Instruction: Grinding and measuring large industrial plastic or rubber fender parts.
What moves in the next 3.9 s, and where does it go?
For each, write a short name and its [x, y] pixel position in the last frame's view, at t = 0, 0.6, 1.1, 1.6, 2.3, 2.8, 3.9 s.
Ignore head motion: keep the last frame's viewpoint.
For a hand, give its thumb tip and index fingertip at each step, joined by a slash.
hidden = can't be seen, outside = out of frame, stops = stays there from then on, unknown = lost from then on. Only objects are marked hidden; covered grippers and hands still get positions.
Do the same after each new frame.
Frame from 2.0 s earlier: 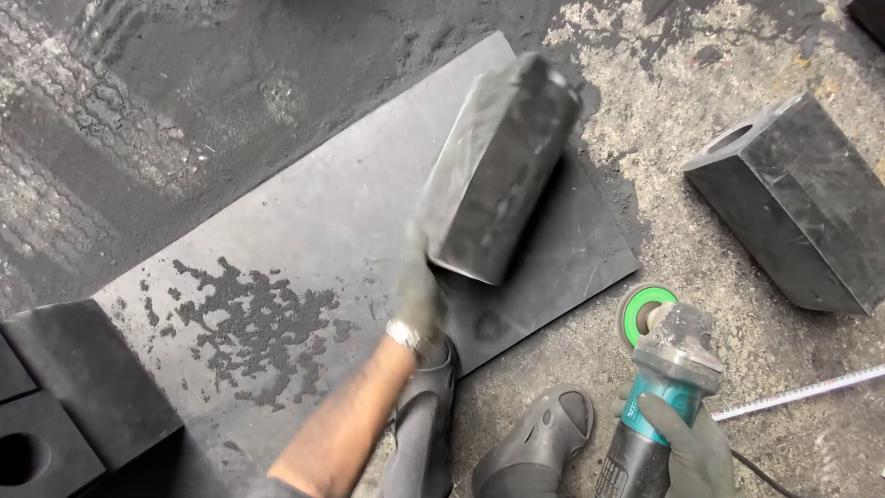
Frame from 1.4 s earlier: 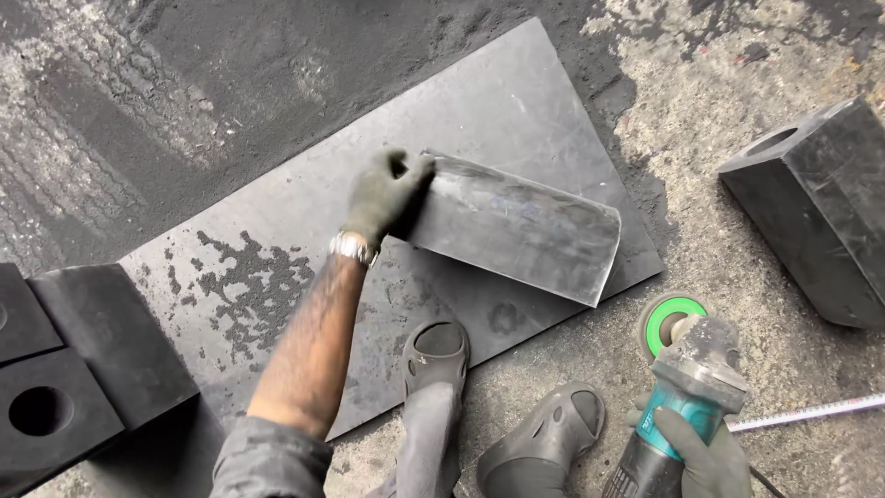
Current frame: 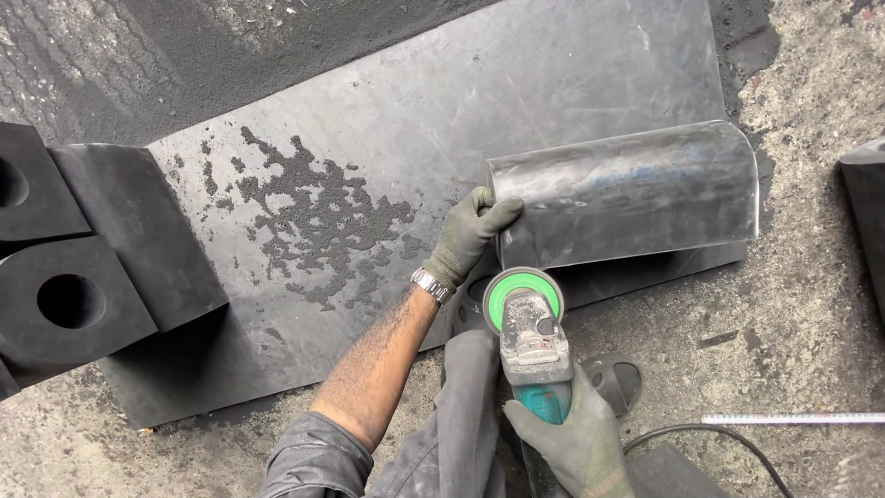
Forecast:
teal angle grinder with green disc: [536, 371] [550, 365] [647, 363] [633, 363] [704, 358] [702, 362] [764, 355]
right hand: [506, 402]/[541, 369] [524, 401]/[550, 366] [613, 381]/[620, 362] [601, 388]/[613, 369] [675, 373]/[679, 354] [679, 379]/[684, 360] [741, 356]/[737, 343]

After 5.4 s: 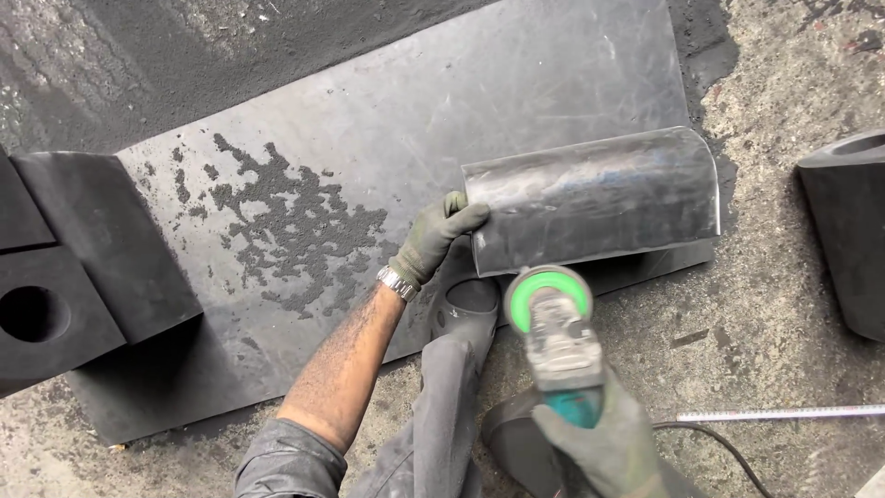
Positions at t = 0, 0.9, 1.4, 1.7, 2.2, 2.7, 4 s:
black D-shaped rubber fender: [593, 201] [607, 193] [603, 173] [614, 173] [605, 217] [616, 257] [617, 307]
teal angle grinder with green disc: [566, 376] [790, 416] [724, 431] [762, 460] outside outside outside
left hand: [484, 208]/[475, 220] [501, 253]/[472, 204] [535, 249]/[550, 198] [468, 233]/[453, 186] [612, 268]/[551, 234] [671, 323]/[626, 280] outside
right hand: [540, 411]/[559, 367] [757, 445]/[757, 399] [699, 454]/[697, 423] [725, 497]/[732, 453] outside/[768, 481] outside outside

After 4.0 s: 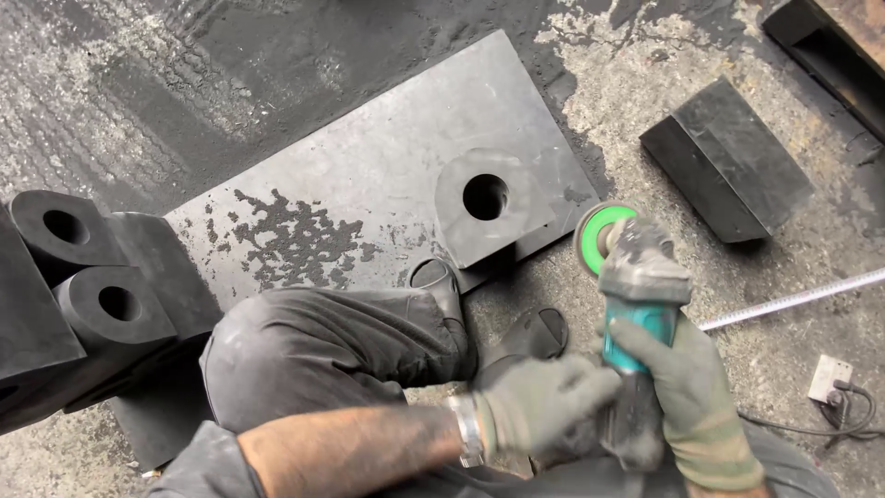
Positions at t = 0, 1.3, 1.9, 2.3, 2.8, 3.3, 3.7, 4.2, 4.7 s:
teal angle grinder with green disc: [637, 318] [593, 347] [563, 366] [575, 349] [547, 358] [542, 344] [537, 351] [538, 353] [548, 354]
left hand: [608, 401]/[602, 393] [587, 448]/[587, 438] unknown
right hand: [625, 331]/[627, 320] [577, 394]/[593, 356] [559, 397]/[584, 361] [568, 386]/[583, 350] [554, 378]/[574, 347] [541, 373]/[559, 334] [547, 353]/[574, 335] [541, 382]/[553, 344] [549, 387]/[560, 354]

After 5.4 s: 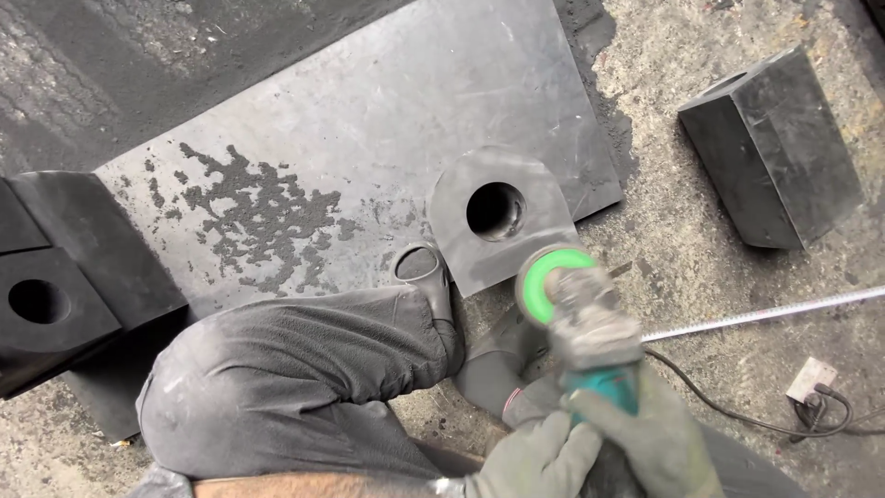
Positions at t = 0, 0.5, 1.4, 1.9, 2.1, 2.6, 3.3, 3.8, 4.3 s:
black D-shaped rubber fender: [499, 220] [499, 220] [504, 203] [504, 203] [504, 203] [507, 199] [504, 202] stops
teal angle grinder with green disc: [595, 357] [623, 374] [520, 347] [517, 342] [548, 370] [529, 350] [583, 329] [601, 322] [602, 310]
left hand: [581, 457]/[573, 438] [546, 319]/[530, 299] [467, 172]/[471, 140] [466, 172]/[468, 141] [466, 171]/[468, 138] [465, 173]/[468, 150] [463, 172]/[473, 144] stops
right hand: [584, 398]/[586, 363] [605, 396]/[605, 361] [498, 373]/[525, 350] [502, 375]/[532, 349] [522, 392]/[546, 364] [516, 378]/[524, 351] [556, 343]/[556, 330] [578, 341]/[573, 327] [579, 329]/[576, 310]

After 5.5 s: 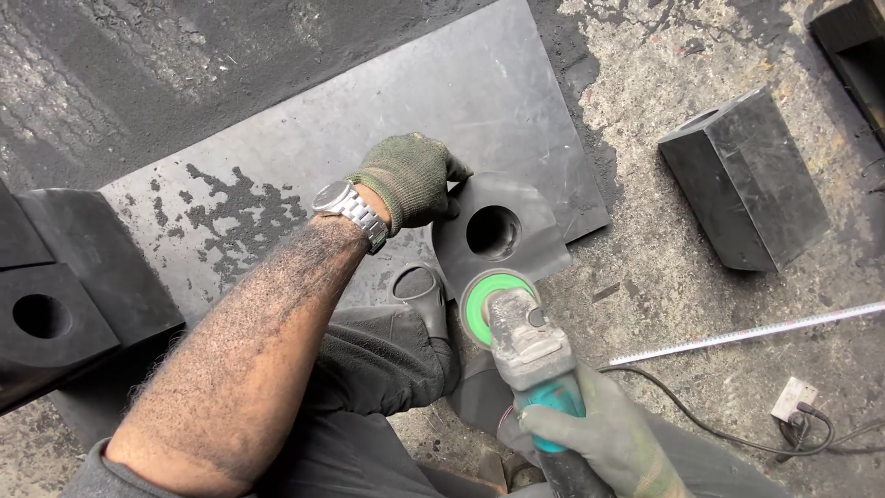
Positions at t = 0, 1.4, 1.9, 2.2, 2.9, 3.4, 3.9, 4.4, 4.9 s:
teal angle grinder with green disc: [538, 379] [562, 370] [579, 376] [542, 400] [563, 377] [553, 377] [556, 384] [559, 375] [565, 368]
right hand: [536, 402]/[538, 369] [539, 396]/[541, 371] [560, 399]/[558, 376] [532, 431]/[541, 397] [542, 397]/[554, 372] [526, 400]/[546, 374] [531, 408]/[549, 378] [531, 391]/[550, 370] [540, 388]/[553, 361]

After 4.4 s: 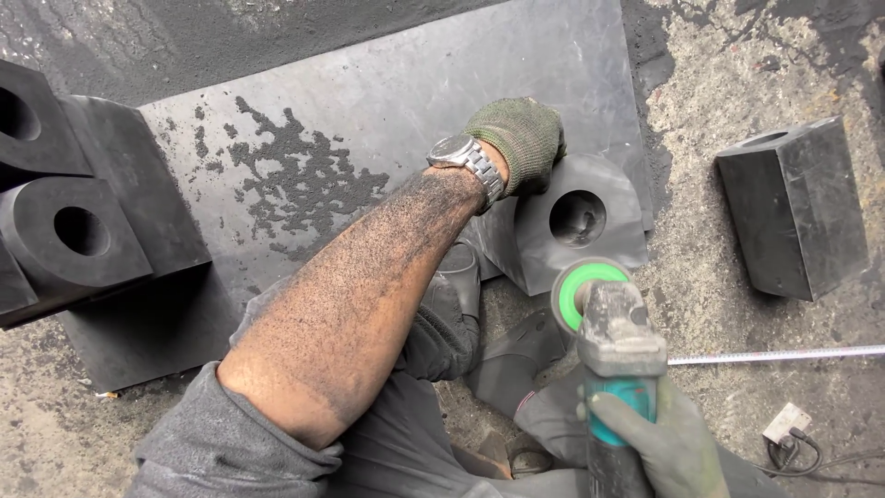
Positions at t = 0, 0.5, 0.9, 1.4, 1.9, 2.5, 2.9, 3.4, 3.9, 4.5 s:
black D-shaped rubber fender: [571, 223] [570, 224] [566, 221] [572, 220] [568, 221] [555, 232] [566, 248] [568, 242] stops
teal angle grinder with green disc: [619, 376] [626, 371] [630, 357] [587, 366] [596, 357] [670, 392] [599, 406] [583, 380] [642, 382] [594, 384]
left hand: [534, 179]/[544, 158] [537, 174]/[541, 158] [532, 175]/[539, 158] [536, 174]/[540, 164] [532, 178]/[542, 161] [551, 207]/[557, 179] [581, 223]/[606, 196] [552, 206]/[546, 180] stops
right hand: [592, 388]/[604, 369] [600, 387]/[608, 361] [613, 371]/[611, 350] [569, 388]/[575, 359] [586, 377]/[586, 349] [655, 411]/[644, 385] [573, 436]/[594, 403] [554, 393]/[574, 369] [614, 398]/[616, 380] [581, 403]/[580, 379]

